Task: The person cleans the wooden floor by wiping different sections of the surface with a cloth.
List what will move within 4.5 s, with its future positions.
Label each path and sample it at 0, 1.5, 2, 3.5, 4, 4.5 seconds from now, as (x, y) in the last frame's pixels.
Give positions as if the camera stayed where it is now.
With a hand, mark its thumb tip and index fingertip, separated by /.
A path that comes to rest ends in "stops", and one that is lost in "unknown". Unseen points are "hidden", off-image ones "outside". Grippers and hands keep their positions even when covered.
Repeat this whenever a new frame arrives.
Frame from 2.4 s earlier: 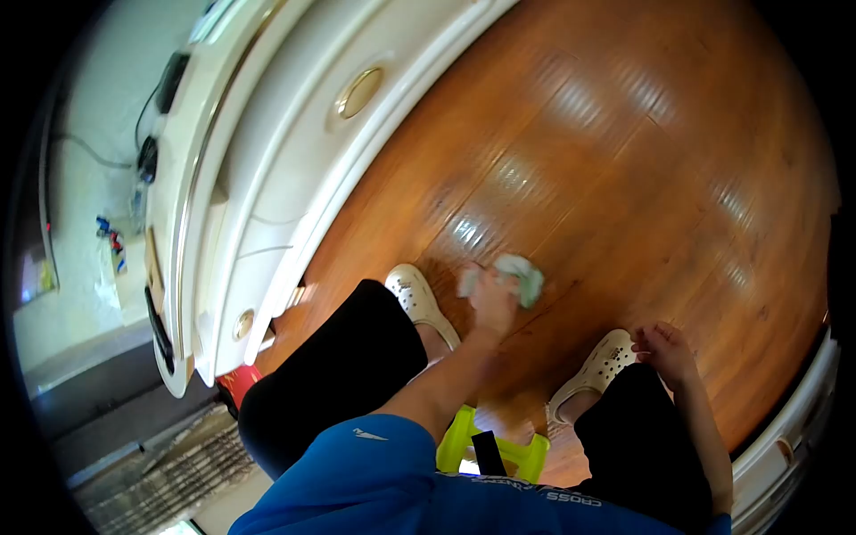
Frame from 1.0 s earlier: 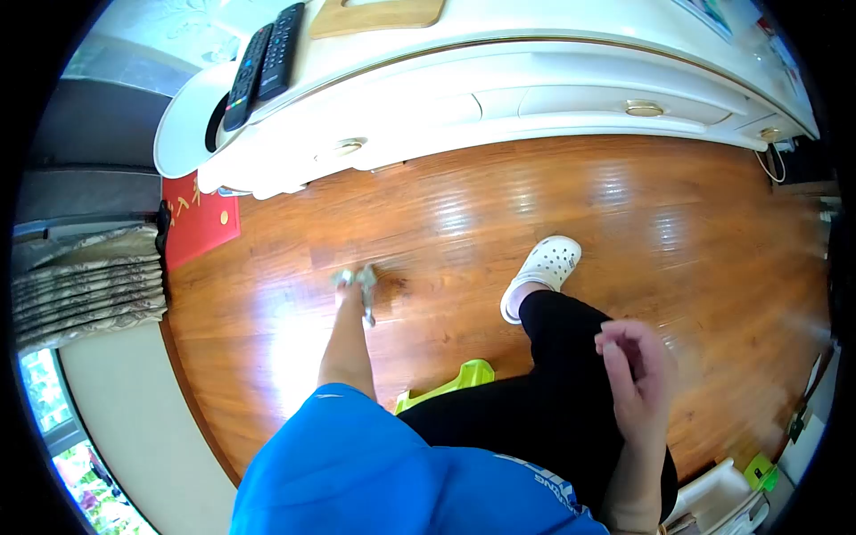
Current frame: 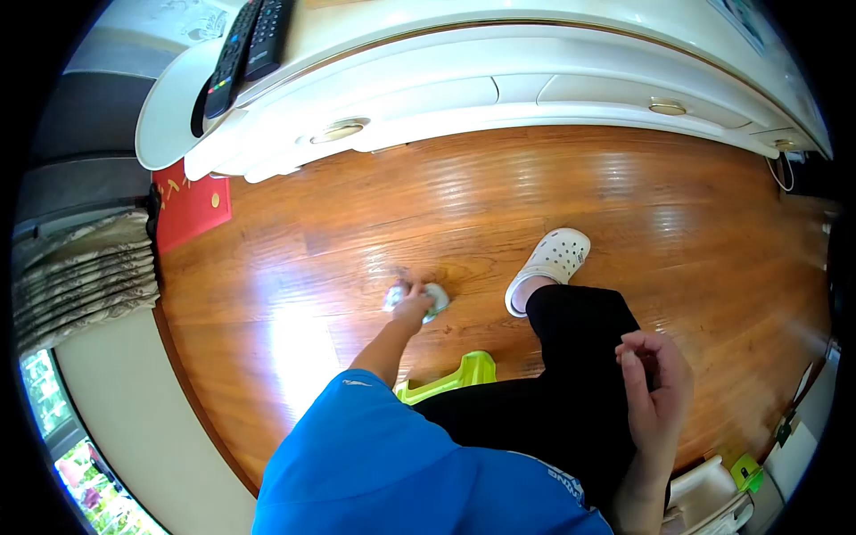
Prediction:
pale green and white cloth: (420, 298) (608, 510) (612, 490) (607, 333) (681, 297) (665, 327)
left hand: (424, 312)/(431, 303) (589, 517)/(630, 499) (578, 503)/(613, 499) (721, 366)/(725, 348) (694, 339)/(691, 331) (688, 330)/(680, 324)
right hand: (628, 351)/(628, 342) (635, 522)/(619, 489) (619, 497)/(622, 463) (599, 346)/(612, 334) (661, 306)/(667, 301) (653, 341)/(659, 329)

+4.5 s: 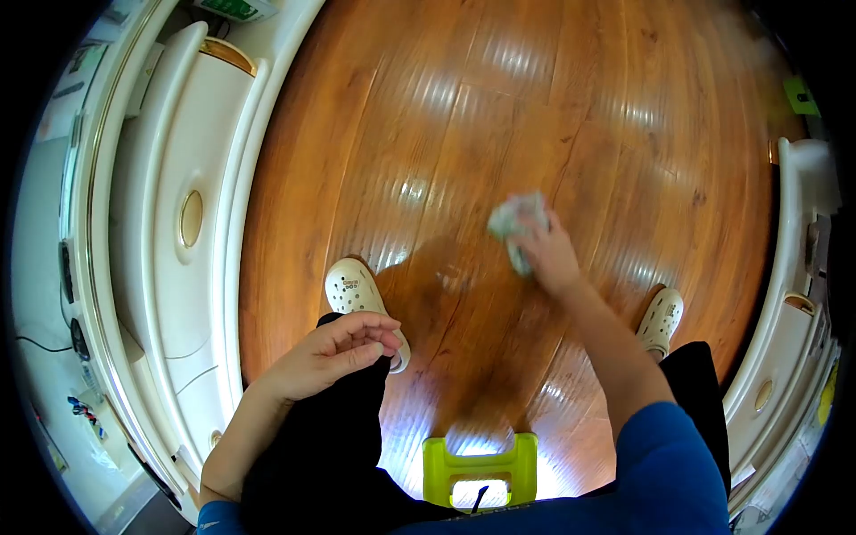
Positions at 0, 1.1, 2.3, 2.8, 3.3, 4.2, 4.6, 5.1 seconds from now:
pale green and white cloth: (518, 223) (572, 165) (556, 341) (627, 196) (616, 282) (520, 227) (510, 194) (460, 179)
left hand: (378, 351)/(397, 326) (434, 342)/(451, 314) (451, 367)/(467, 346) (460, 355)/(477, 334) (458, 360)/(471, 339) (399, 364)/(418, 345) (401, 360)/(423, 340) (392, 358)/(413, 338)
right hand: (529, 250)/(512, 240) (554, 199)/(558, 180) (537, 366)/(544, 354) (598, 217)/(614, 199) (590, 292)/(608, 281) (523, 264)/(515, 229) (477, 242)/(480, 201) (447, 213)/(434, 178)

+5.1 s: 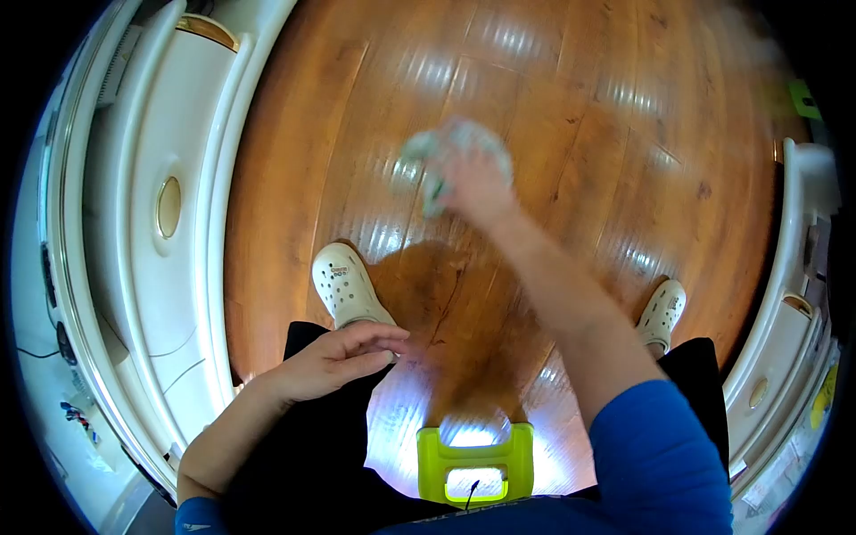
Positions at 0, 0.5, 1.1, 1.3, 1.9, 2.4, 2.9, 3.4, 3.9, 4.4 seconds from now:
pale green and white cloth: (457, 158) (495, 294) (621, 161) (514, 203) (645, 195) (574, 341) (668, 199) (522, 292) (552, 192) (631, 257)
left hand: (386, 359)/(407, 335) (412, 371)/(433, 350) (434, 348)/(448, 332) (446, 345)/(461, 329) (446, 343)/(451, 326) (452, 348)/(460, 332) (448, 343)/(456, 326) (428, 350)/(437, 334) (408, 345)/(427, 327) (421, 343)/(433, 326)
right hand: (443, 195)/(429, 156) (472, 335)/(470, 303) (576, 163)/(601, 142) (473, 252)/(479, 211) (621, 213)/(629, 195) (545, 359)/(555, 344) (643, 196)/(657, 185) (502, 325)/(497, 311) (510, 228)/(526, 207) (605, 279)/(618, 262)

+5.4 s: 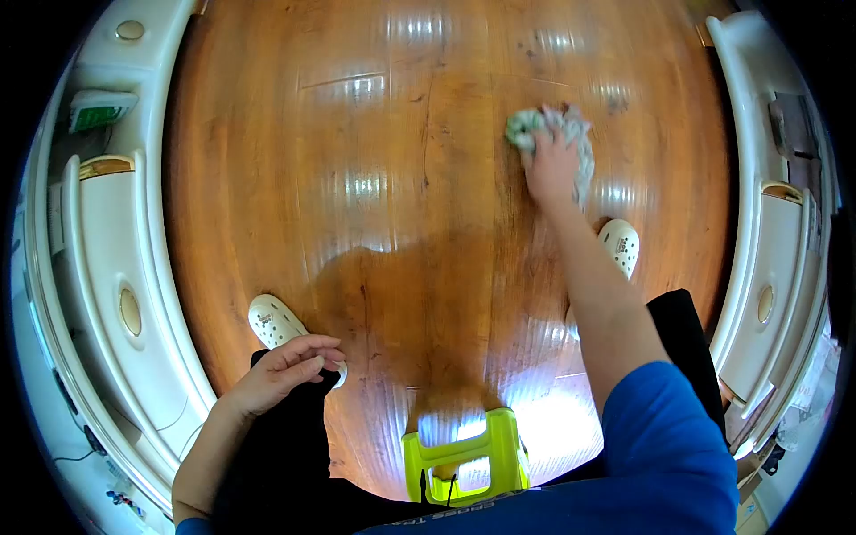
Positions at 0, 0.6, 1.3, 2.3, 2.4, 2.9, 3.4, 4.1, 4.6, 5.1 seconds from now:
pale green and white cloth: (554, 138) (406, 302) (349, 305) (401, 329) (421, 257) (464, 292) (514, 371) (487, 403) (656, 478) (572, 331)
left hand: (321, 361)/(336, 343) (306, 379)/(324, 362) (282, 385)/(300, 367) (277, 381)/(294, 367) (281, 379)/(299, 363) (282, 343)/(296, 316) outside/(234, 504) outside (646, 534)/(660, 513) (603, 370)/(596, 358)
right hand: (524, 153)/(533, 133) (402, 339)/(395, 333) (349, 343)/(345, 335) (413, 357)/(404, 356) (432, 296)/(415, 292) (448, 322)/(445, 311) (493, 394)/(493, 388) (448, 438)/(440, 421) (610, 495)/(640, 484) (551, 358)/(555, 344)

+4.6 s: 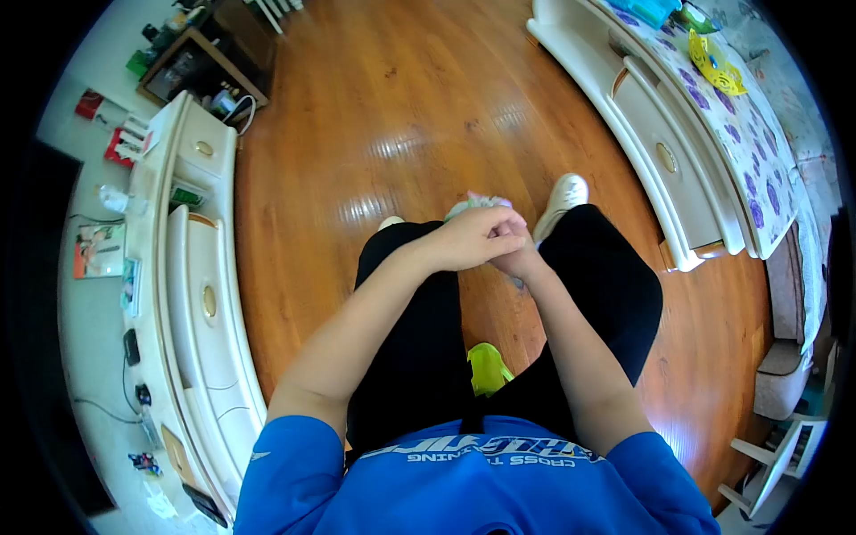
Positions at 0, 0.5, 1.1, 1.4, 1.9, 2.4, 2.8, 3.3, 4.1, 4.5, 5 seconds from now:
pale green and white cloth: (481, 207) (489, 248) (468, 213) (492, 260) (494, 228) (478, 157) (500, 255) (493, 145) (512, 139) (542, 250) (507, 147)
left hand: (516, 244)/(520, 230) (460, 213)/(468, 220) (447, 199)/(452, 188) (460, 219)/(473, 204) (455, 221)/(472, 210) (464, 181)/(477, 163) (472, 258)/(493, 256) (480, 168)/(483, 144) (494, 155)/(507, 133) (405, 220)/(404, 200) (413, 192)/(411, 180)
right hand: (465, 237)/(468, 212) (483, 270)/(479, 257) (458, 236)/(453, 227) (462, 271)/(458, 256) (481, 250)/(478, 240) (464, 176)/(461, 171) (484, 276)/(484, 260) (485, 161)/(482, 152) (493, 154)/(492, 144) (521, 265)/(527, 251) (488, 162)/(490, 148)

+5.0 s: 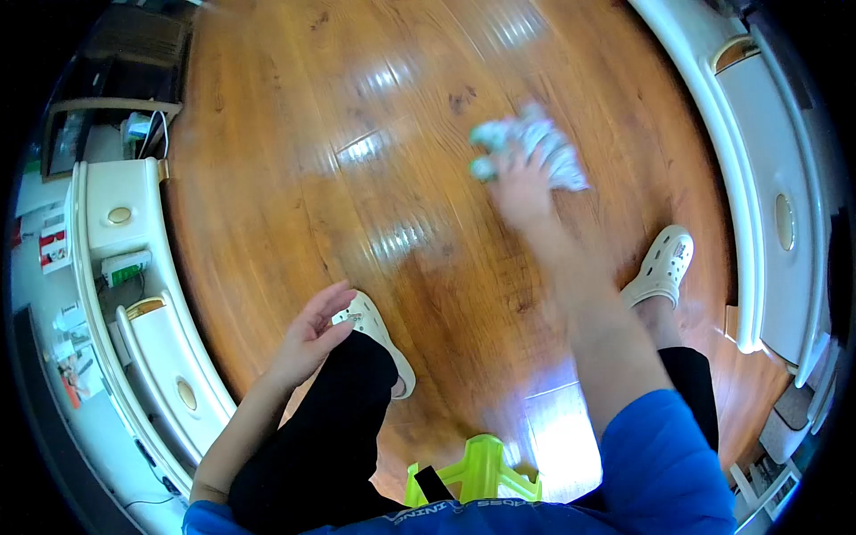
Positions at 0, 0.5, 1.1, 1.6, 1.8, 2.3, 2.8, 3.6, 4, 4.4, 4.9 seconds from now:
pale green and white cloth: (531, 147) (493, 331) (477, 327) (505, 183) (559, 205) (492, 288) (546, 305) (488, 440) (497, 476) (498, 490) (528, 484)
left hand: (349, 326)/(346, 284) (337, 337)/(341, 307) (384, 358)/(394, 325) (390, 374)/(402, 347) (397, 369)/(408, 340) (397, 379)/(413, 355) (392, 363)/(404, 334) outside outside (482, 529)/(488, 499) (530, 522)/(543, 505)
right hand: (496, 177)/(500, 150) (480, 367)/(471, 354) (459, 374)/(451, 356) (494, 219)/(485, 201) (538, 236)/(540, 215) (474, 318)/(465, 311) (516, 335)/(522, 314) (478, 462)/(473, 446) (485, 487)/(491, 461) (486, 474)/(498, 451) (503, 465)/(513, 440)

